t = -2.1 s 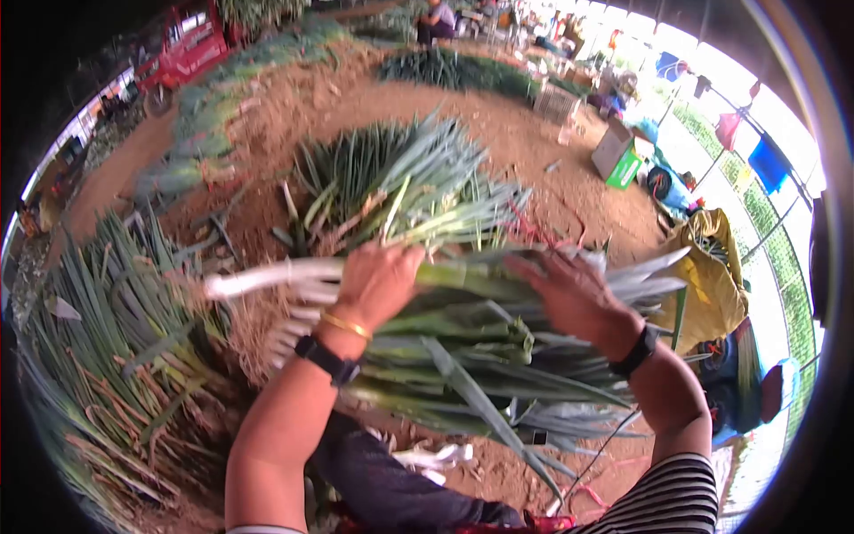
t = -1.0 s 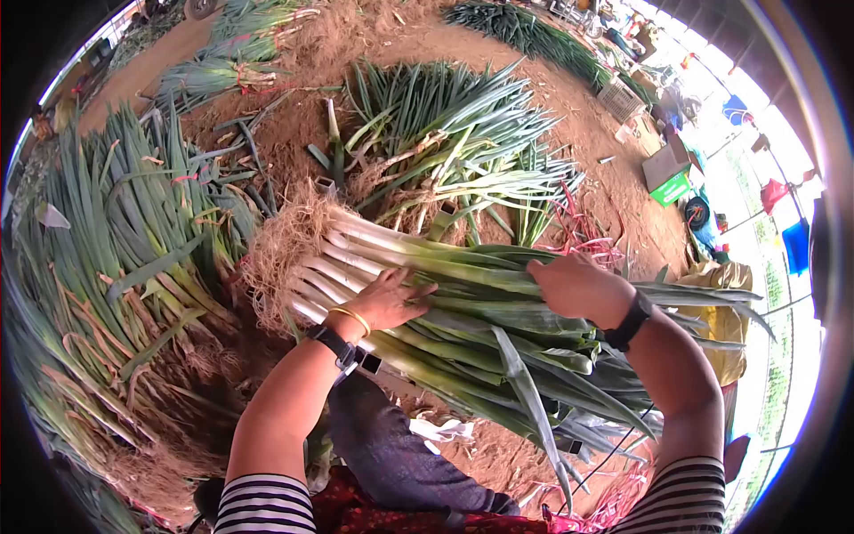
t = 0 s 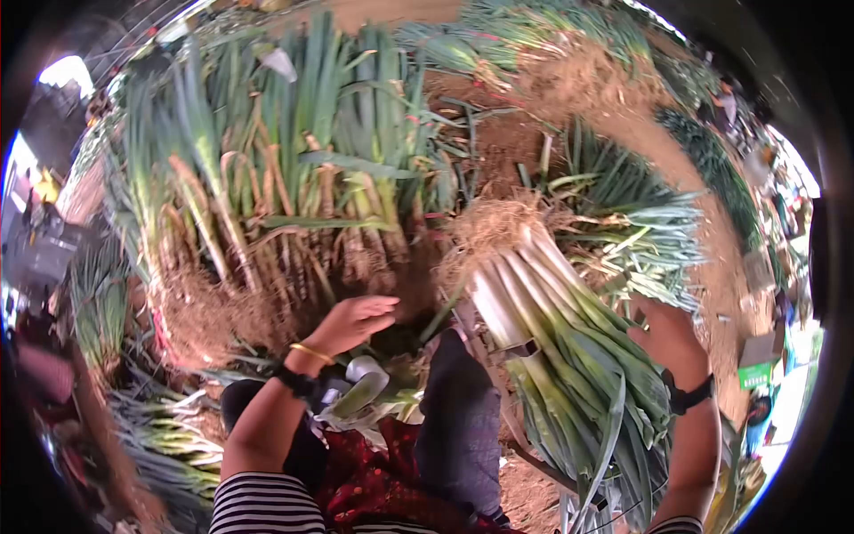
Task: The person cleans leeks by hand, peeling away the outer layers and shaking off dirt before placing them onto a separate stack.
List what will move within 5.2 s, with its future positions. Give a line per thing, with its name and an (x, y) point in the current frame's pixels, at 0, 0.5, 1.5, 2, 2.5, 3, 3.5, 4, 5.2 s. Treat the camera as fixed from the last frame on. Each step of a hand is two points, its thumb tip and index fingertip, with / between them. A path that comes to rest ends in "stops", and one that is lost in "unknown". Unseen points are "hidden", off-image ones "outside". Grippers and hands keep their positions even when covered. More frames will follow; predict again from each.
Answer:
leek with long blue-green leaves: (207, 160) (207, 160) (154, 197) (138, 295) (138, 332) (141, 347) (140, 369) (112, 376) (124, 381)
dry tan leek skin: hidden hidden hidden hidden (204, 330) (254, 347) (261, 336) hidden hidden
left hand: (389, 319)/(394, 303) (211, 298)/(215, 288) (155, 318)/(162, 308) (119, 328)/(131, 309) (148, 369)/(144, 343) (152, 388)/(151, 339) (126, 365)/(117, 342) (89, 370)/(74, 334) (96, 375)/(110, 345)
right hand: (635, 338)/(637, 301) (305, 325)/(306, 304) (192, 318)/(199, 307) (286, 470)/(277, 444) (209, 397)/(220, 365) (249, 378)/(253, 359) (280, 403)/(286, 393) (351, 412)/(363, 406) (234, 430)/(232, 420)

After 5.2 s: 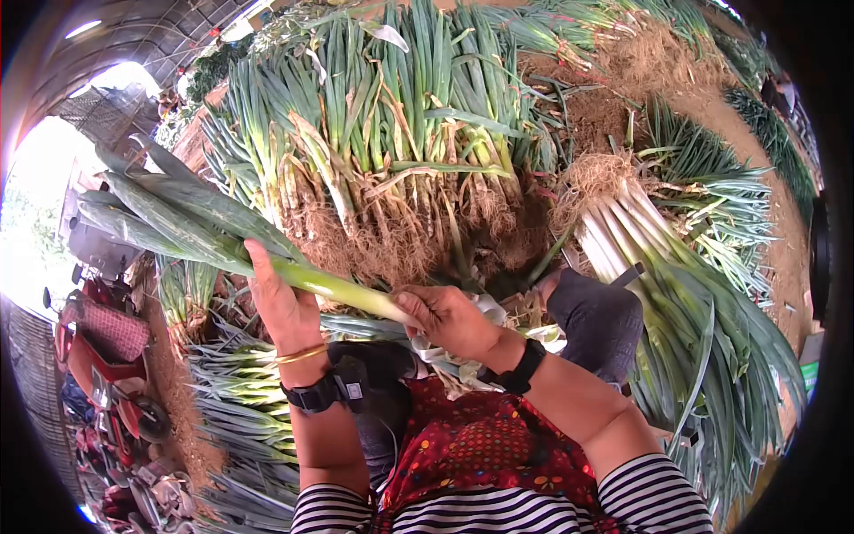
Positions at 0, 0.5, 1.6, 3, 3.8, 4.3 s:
leek with long blue-green leaves: (267, 264) (261, 254) (188, 314) (209, 416) hidden hidden
long green leek leaf: hidden (287, 278) (489, 322) hidden hidden hidden
left hand: (244, 243)/(260, 227) (219, 265)/(268, 203) (141, 306)/(161, 302) (195, 407)/(205, 410) (314, 375)/(312, 372) (345, 240)/(340, 240)
right hand: (399, 302)/(389, 302) (449, 260)/(433, 265) (552, 287)/(550, 273) (417, 380)/(416, 371) (395, 375)/(395, 366) (438, 361)/(432, 351)

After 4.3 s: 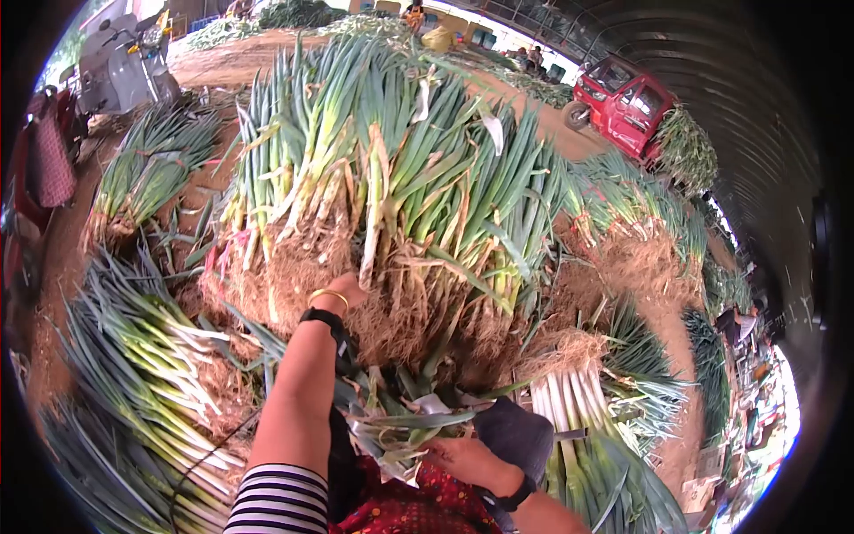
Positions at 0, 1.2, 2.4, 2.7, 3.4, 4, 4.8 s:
large leek with fanned leaves: (376, 167) (414, 284) (403, 282) (413, 280) (381, 277) (375, 284) (270, 261)
long green leek leaf with sheath: hidden hidden hidden hidden (410, 241) (419, 234) (402, 333)
left hand: (364, 293)/(354, 286) (397, 269)/(407, 267) (421, 298)/(423, 288) (438, 313)/(441, 305) (408, 294)/(407, 279) (393, 282)/(396, 270) (263, 245)/(303, 230)
right hand: (431, 458)/(424, 447) (442, 438)/(465, 412) (498, 308)/(517, 291) (429, 274)/(440, 268) (443, 332)/(437, 318) (425, 322)/(420, 327) (451, 395)/(459, 380)

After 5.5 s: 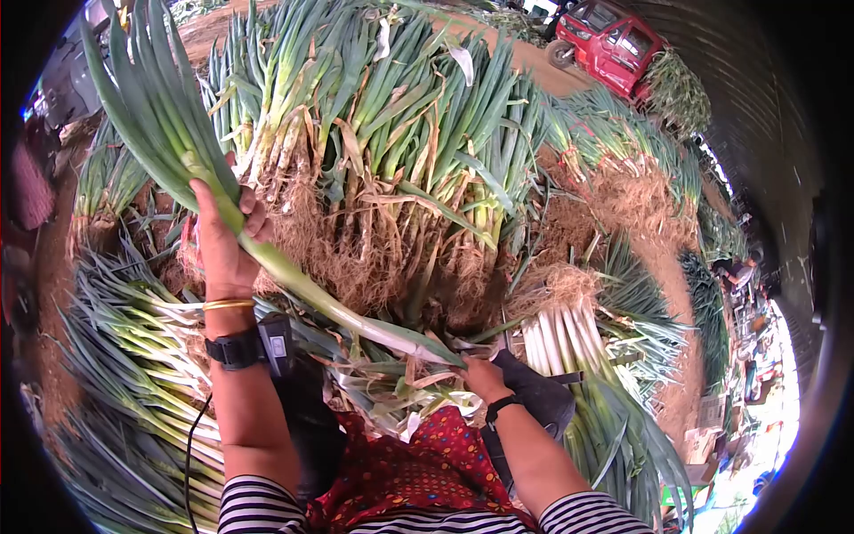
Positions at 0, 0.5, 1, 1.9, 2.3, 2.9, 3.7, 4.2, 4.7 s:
large leek with fanned leaves: (224, 210) (184, 161) (116, 190) (208, 300) (264, 308) (236, 278) (130, 307) (86, 384) hidden
long green leek leaf with sheath: (420, 340) (412, 341) (402, 406) hidden hidden hidden hidden hidden hidden
pale leek sheath strip: hidden hidden hidden hidden (364, 354) (411, 351) (404, 413) (438, 421) hidden
left hand: (192, 179)/(237, 157) (151, 93)/(196, 82) (77, 128)/(123, 116) (173, 256)/(210, 257) (247, 266)/(265, 291) (205, 239)/(235, 269) (96, 272)/(118, 292) (70, 353)/(77, 367) (205, 336)/(203, 335)
right hand: (452, 368)/(463, 363) (433, 369)/(443, 361) (497, 471)/(500, 457) (398, 370)/(397, 348) (423, 367)/(413, 369) (472, 343)/(454, 341) (394, 438)/(385, 380) (460, 400)/(465, 406) (406, 399)/(404, 386)

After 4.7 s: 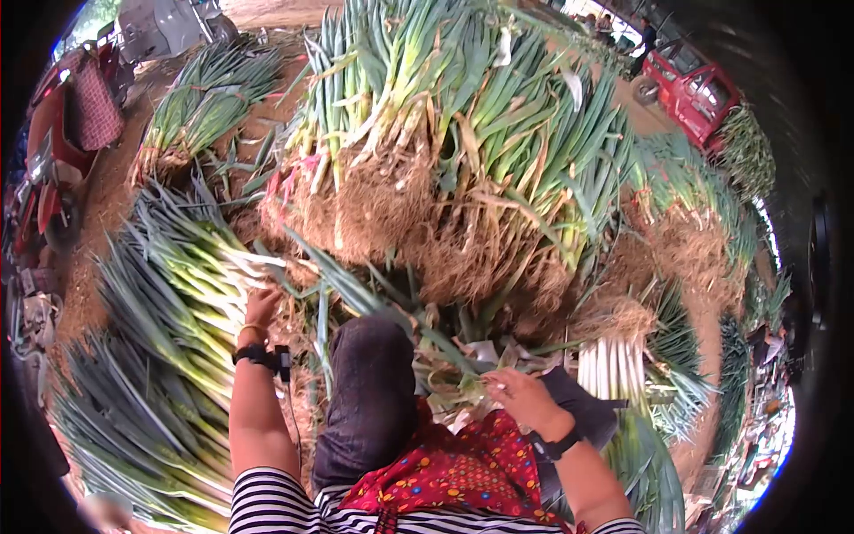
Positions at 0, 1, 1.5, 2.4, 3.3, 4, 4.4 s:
thin bent leek: hidden (369, 98) (392, 97) (543, 159) (772, 363) hidden hidden
thick leek with a dirty sheath: hidden (375, 111) (375, 111) (375, 111) (375, 111) (375, 111) (491, 145)
left hand: (280, 291)/(275, 290) (403, 160)/(361, 122) (403, 163)/(375, 136) (561, 270)/(554, 248) (462, 335)/(462, 303) (509, 244)/(499, 218) (466, 202)/(466, 198)
right hand: (490, 390)/(489, 378) (508, 392)/(503, 390) (511, 389)/(506, 388) (580, 313)/(577, 302) (750, 397)/(750, 392) (649, 267)/(635, 272) (501, 232)/(509, 224)

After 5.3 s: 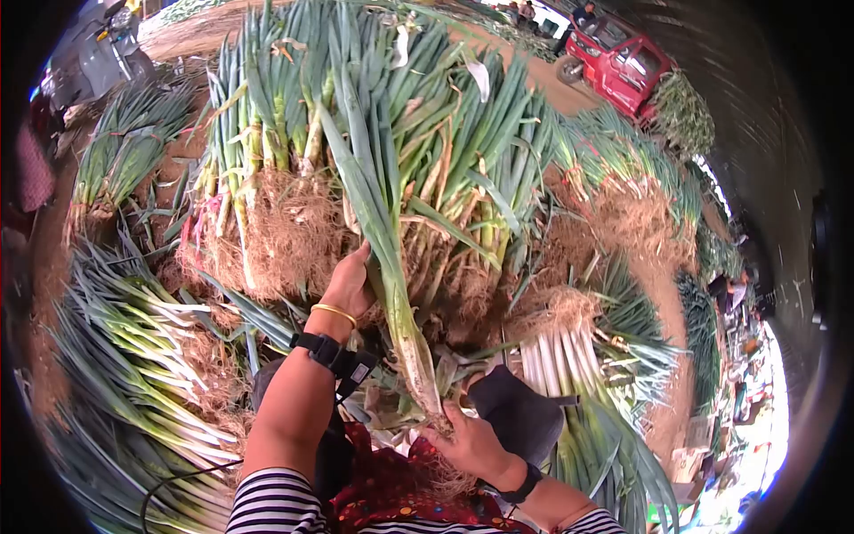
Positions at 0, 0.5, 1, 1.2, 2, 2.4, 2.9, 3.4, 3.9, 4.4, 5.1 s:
thick leek with a dirty sheath: (388, 260) (415, 263) (335, 226) (296, 227) (274, 233) (277, 252) (297, 257) (346, 243) (345, 252) (305, 238) (246, 251)
broad green leek leaf: (358, 187) (419, 216) (317, 252) (295, 401) (433, 434) stops
leek leaf with wide white sheath: hidden hidden hidden hidden hidden hidden hidden hidden (385, 233) (441, 295) (465, 426)
left hand: (370, 237)/(391, 241) (420, 255)/(432, 238) (333, 220)/(338, 206) (282, 202)/(295, 194) (232, 211)/(264, 175) (218, 213)/(266, 179) (276, 209)/(308, 186) (292, 212)/(304, 211) (362, 237)/(358, 217) (312, 210)/(314, 224) (234, 210)/(241, 223)
right hand: (427, 435)/(443, 403) (439, 366)/(477, 316) (415, 321)/(416, 306) (410, 392)/(403, 377) (437, 365)/(442, 343) (420, 356)/(411, 362) (421, 370)/(412, 374) (397, 320)/(399, 304) (431, 310)/(434, 304) (466, 326)/(474, 313) (513, 452)/(517, 448)

